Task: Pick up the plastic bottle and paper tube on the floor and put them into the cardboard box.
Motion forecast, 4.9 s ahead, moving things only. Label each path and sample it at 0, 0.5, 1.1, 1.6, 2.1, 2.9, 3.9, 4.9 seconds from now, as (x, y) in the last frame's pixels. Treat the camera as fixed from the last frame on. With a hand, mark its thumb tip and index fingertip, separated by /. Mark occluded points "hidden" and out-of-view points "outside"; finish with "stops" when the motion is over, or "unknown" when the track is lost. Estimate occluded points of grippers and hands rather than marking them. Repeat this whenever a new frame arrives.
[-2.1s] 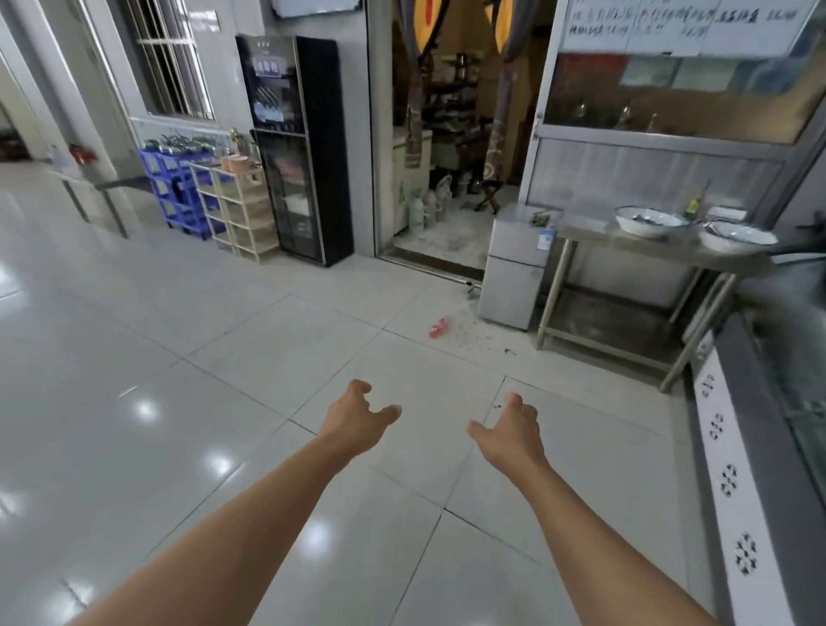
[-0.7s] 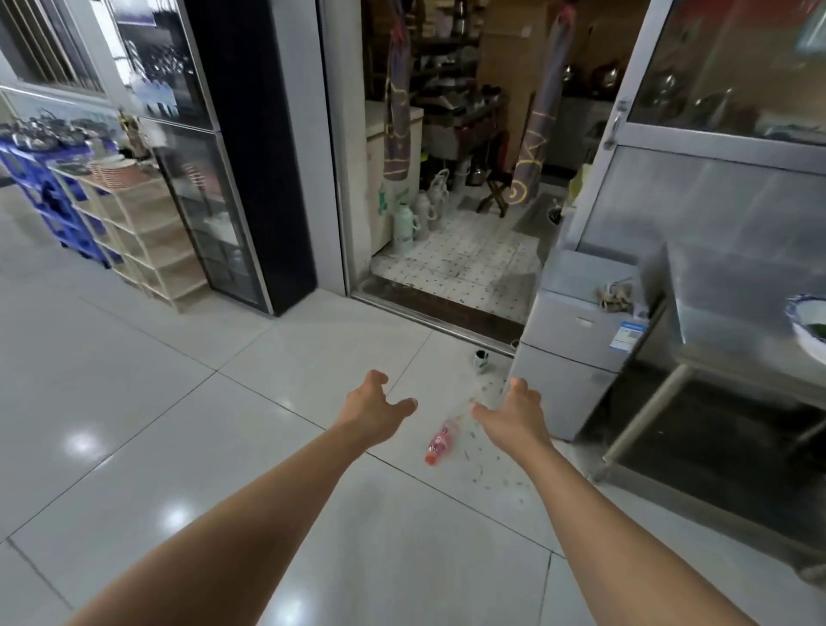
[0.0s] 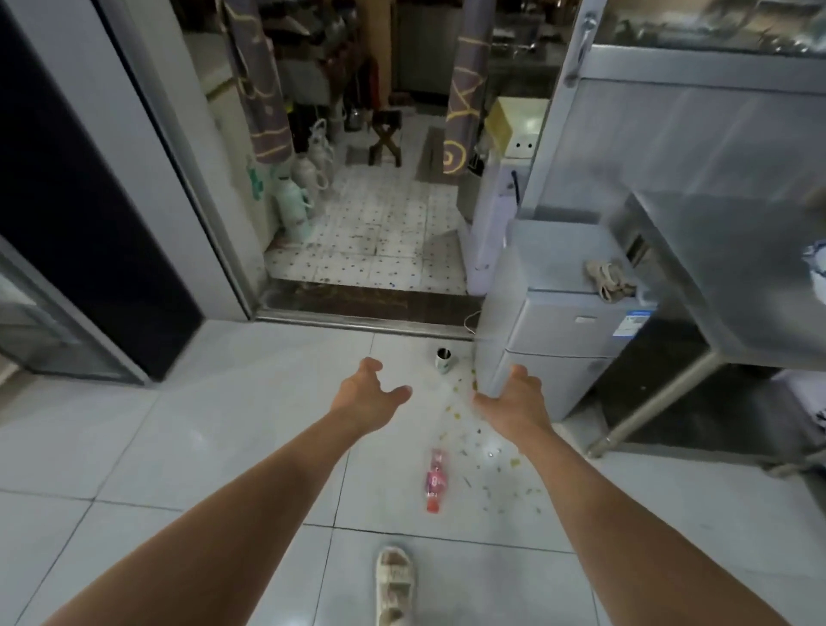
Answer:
pink plastic bottle with red cap: (436, 480) (436, 480) (436, 480) (436, 480) (437, 478) (440, 397) (448, 390) (465, 398)
left hand: (409, 381)/(380, 363) (433, 289)/(417, 280) (453, 308)/(455, 301) (442, 383)/(448, 375) (434, 419)/(442, 412) (435, 369)/(439, 359) (434, 359)/(440, 348) (449, 339)/(470, 329)
right hand: (471, 391)/(510, 373) (464, 307)/(497, 306) (459, 334)/(490, 352) (430, 417)/(452, 435) (424, 463)/(448, 467) (433, 387)/(452, 389) (439, 378)/(458, 383) (454, 372)/(480, 391)

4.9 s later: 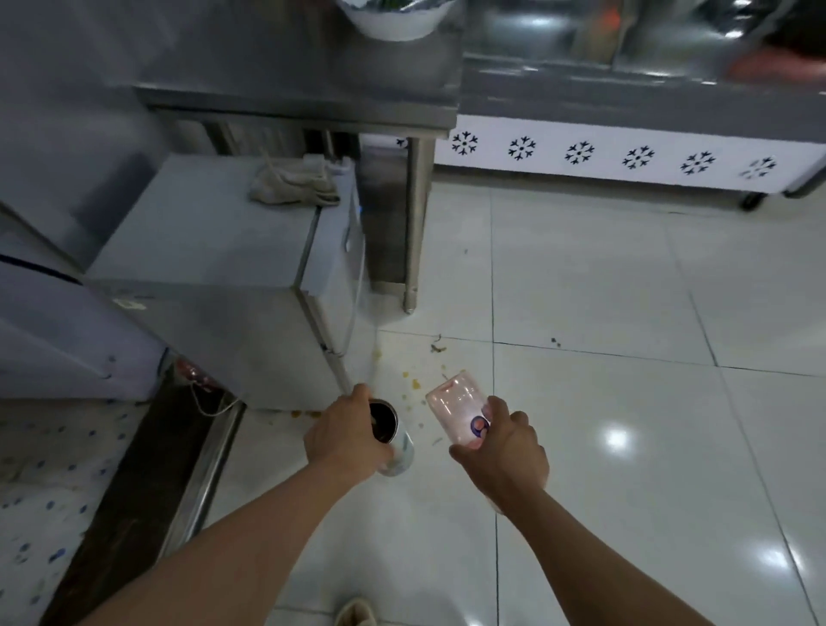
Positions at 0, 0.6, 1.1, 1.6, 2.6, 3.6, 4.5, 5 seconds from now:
pink plastic bottle with red cap: (474, 428) outside outside outside outside outside outside outside
white and green paper tube: (388, 438) (815, 434) outside outside outside outside outside outside
left hand: (394, 444)/(372, 401) outside/(800, 386) outside outside outside outside outside outside
right hand: (454, 441)/(485, 402) outside outside outside outside outside outside outside

